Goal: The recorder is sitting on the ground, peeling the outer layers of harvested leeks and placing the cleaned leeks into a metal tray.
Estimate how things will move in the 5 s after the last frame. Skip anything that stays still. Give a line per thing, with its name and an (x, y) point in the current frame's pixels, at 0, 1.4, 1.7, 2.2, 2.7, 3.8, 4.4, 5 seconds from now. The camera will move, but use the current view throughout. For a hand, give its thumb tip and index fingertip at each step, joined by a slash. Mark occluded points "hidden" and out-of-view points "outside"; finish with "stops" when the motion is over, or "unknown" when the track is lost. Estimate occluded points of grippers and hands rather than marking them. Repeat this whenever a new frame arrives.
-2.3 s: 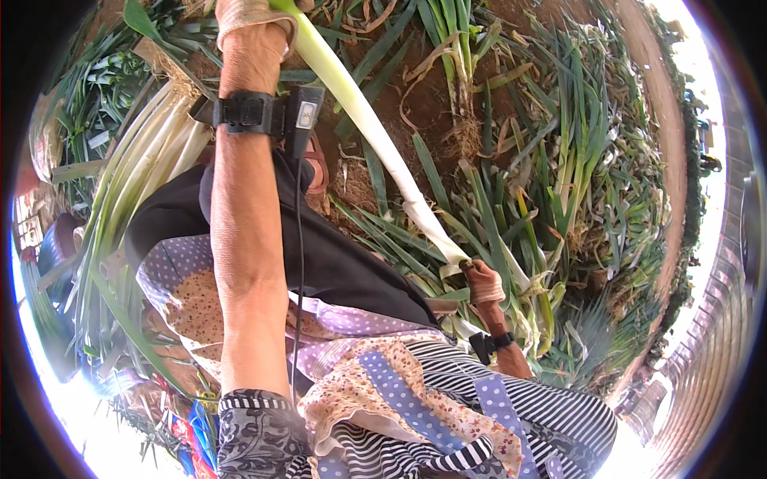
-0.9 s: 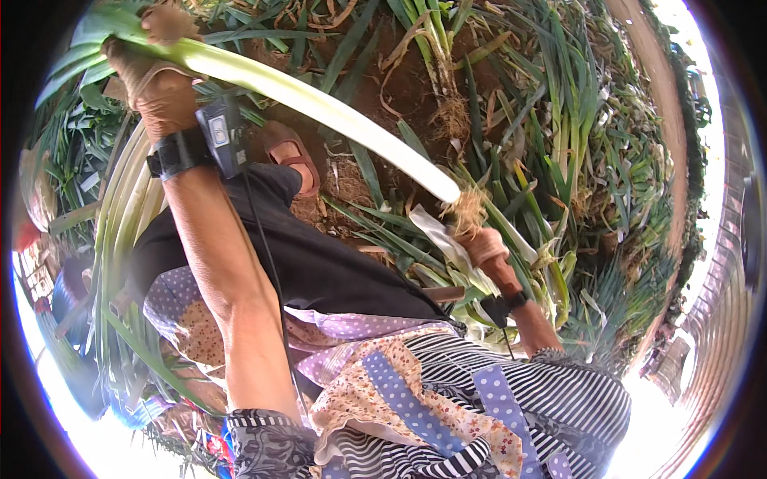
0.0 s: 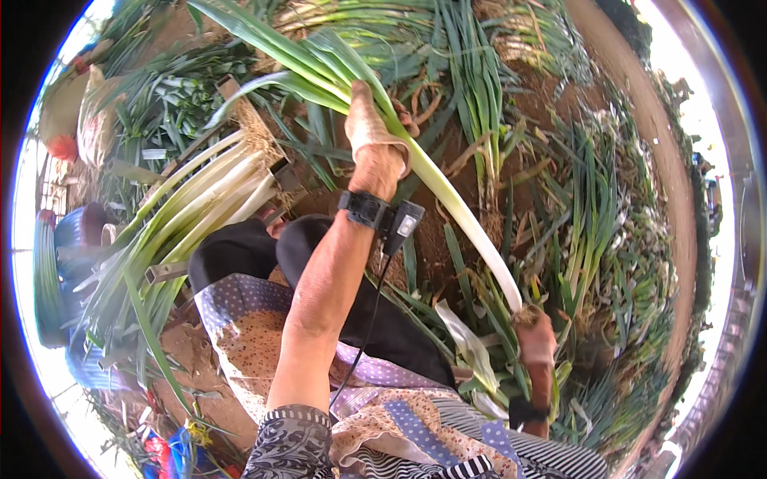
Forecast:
long white peeled leek: (413, 156) (141, 206) (145, 200) (163, 193) (169, 198) (166, 204) stops
left hand: (357, 80)/(385, 97) (88, 249)/(98, 228) (116, 215)/(131, 212) (171, 211)/(164, 210) (171, 223)/(164, 214) (172, 227)/(164, 209) (176, 224)/(168, 211) (157, 221)/(159, 203)
right hand: (518, 320)/(537, 304) (207, 154)/(196, 134) (218, 145)/(213, 133) (228, 142)/(225, 134) (225, 158)/(224, 146) (227, 153)/(229, 149) (222, 172)/(233, 155) (223, 171)/(231, 153)

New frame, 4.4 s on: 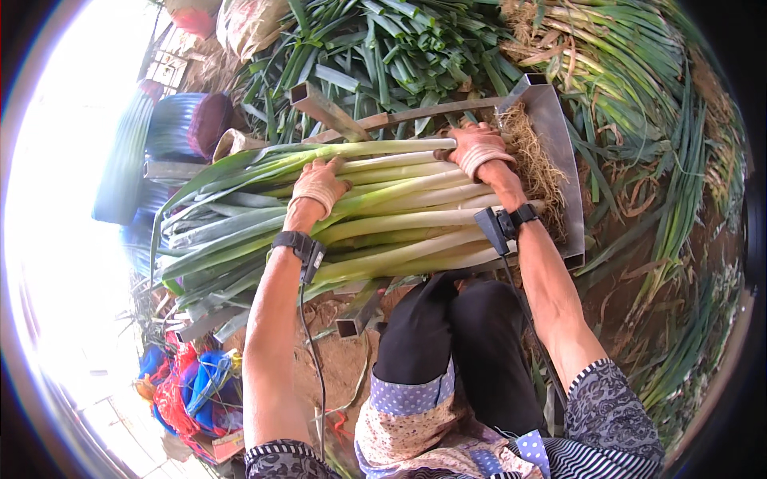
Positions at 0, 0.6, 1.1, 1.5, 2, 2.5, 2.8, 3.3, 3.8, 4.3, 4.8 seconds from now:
long white peeled leek: (342, 150) (338, 154) (337, 159) (344, 164) (342, 165) (333, 161) (324, 164) (325, 162) (344, 156) stops
left hand: (348, 185)/(340, 161) (319, 167)/(328, 144) (319, 160)/(328, 149) (343, 176)/(326, 161) (350, 179)/(330, 161) (321, 165)/(305, 143) (257, 155)/(247, 144) (235, 191)/(225, 184) (220, 180)/(208, 180) (261, 250)/(252, 219) (232, 240)/(216, 224)

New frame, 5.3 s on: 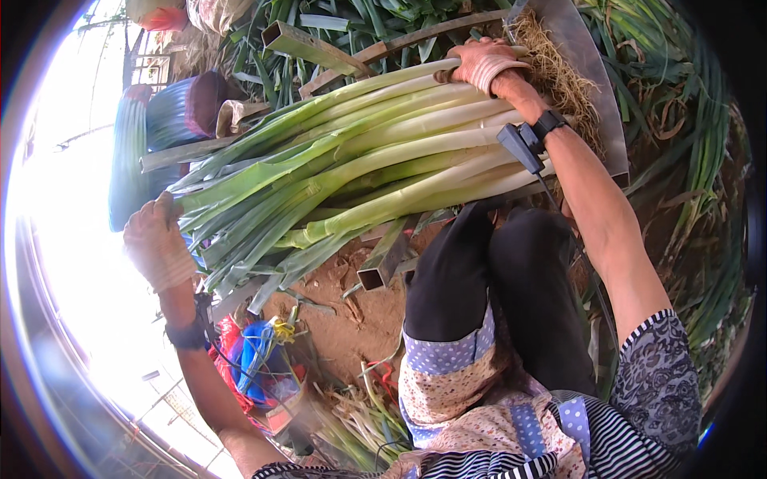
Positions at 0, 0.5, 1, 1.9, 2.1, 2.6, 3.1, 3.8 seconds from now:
thick leek with broad green leaves: hidden hidden hidden (733, 249) (733, 249) (731, 221) (730, 223) hidden
small bunch of unpeeled leeks: (707, 162) (707, 162) (707, 162) (707, 162) (707, 162) (726, 209) (723, 205) hidden
left hand: (177, 212)/(174, 202) (211, 194)/(202, 193) (318, 165)/(313, 137) (717, 230)/(712, 225) (721, 248)/(714, 240) (718, 262)/(713, 259) (715, 255)/(709, 254) (712, 249)/(709, 247)
right hand: (443, 79)/(456, 57) (441, 76)/(453, 58) (617, 206)/(613, 194) (593, 339)/(592, 339) (644, 283)/(646, 282) (655, 235)/(648, 244) (645, 223)/(641, 227) (689, 257)/(677, 255)

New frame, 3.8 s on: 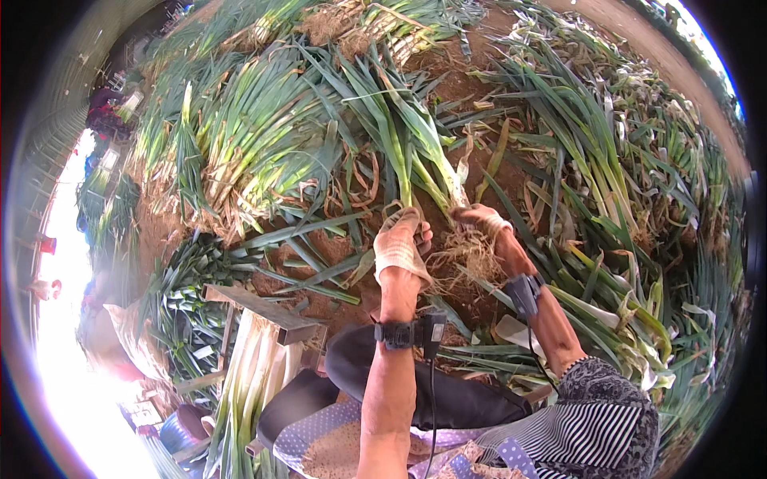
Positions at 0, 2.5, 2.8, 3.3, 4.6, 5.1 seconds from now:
thick leek with broad green leaves: (401, 174) (318, 263) (349, 269) (361, 246) (357, 327) (330, 290)
small bunch of unpeeled leeks: (429, 141) (377, 200) stops
left hand: (410, 206)/(413, 207) (256, 278)/(296, 232) (254, 280)/(312, 237) (327, 222)/(329, 209) (236, 249)/(245, 246) (216, 256)/(228, 257)
right hand: (448, 216)/(456, 222) (470, 236)/(471, 238) (566, 309)/(570, 310) (423, 277)/(429, 231) (568, 334)/(572, 319) (481, 312)/(476, 292)

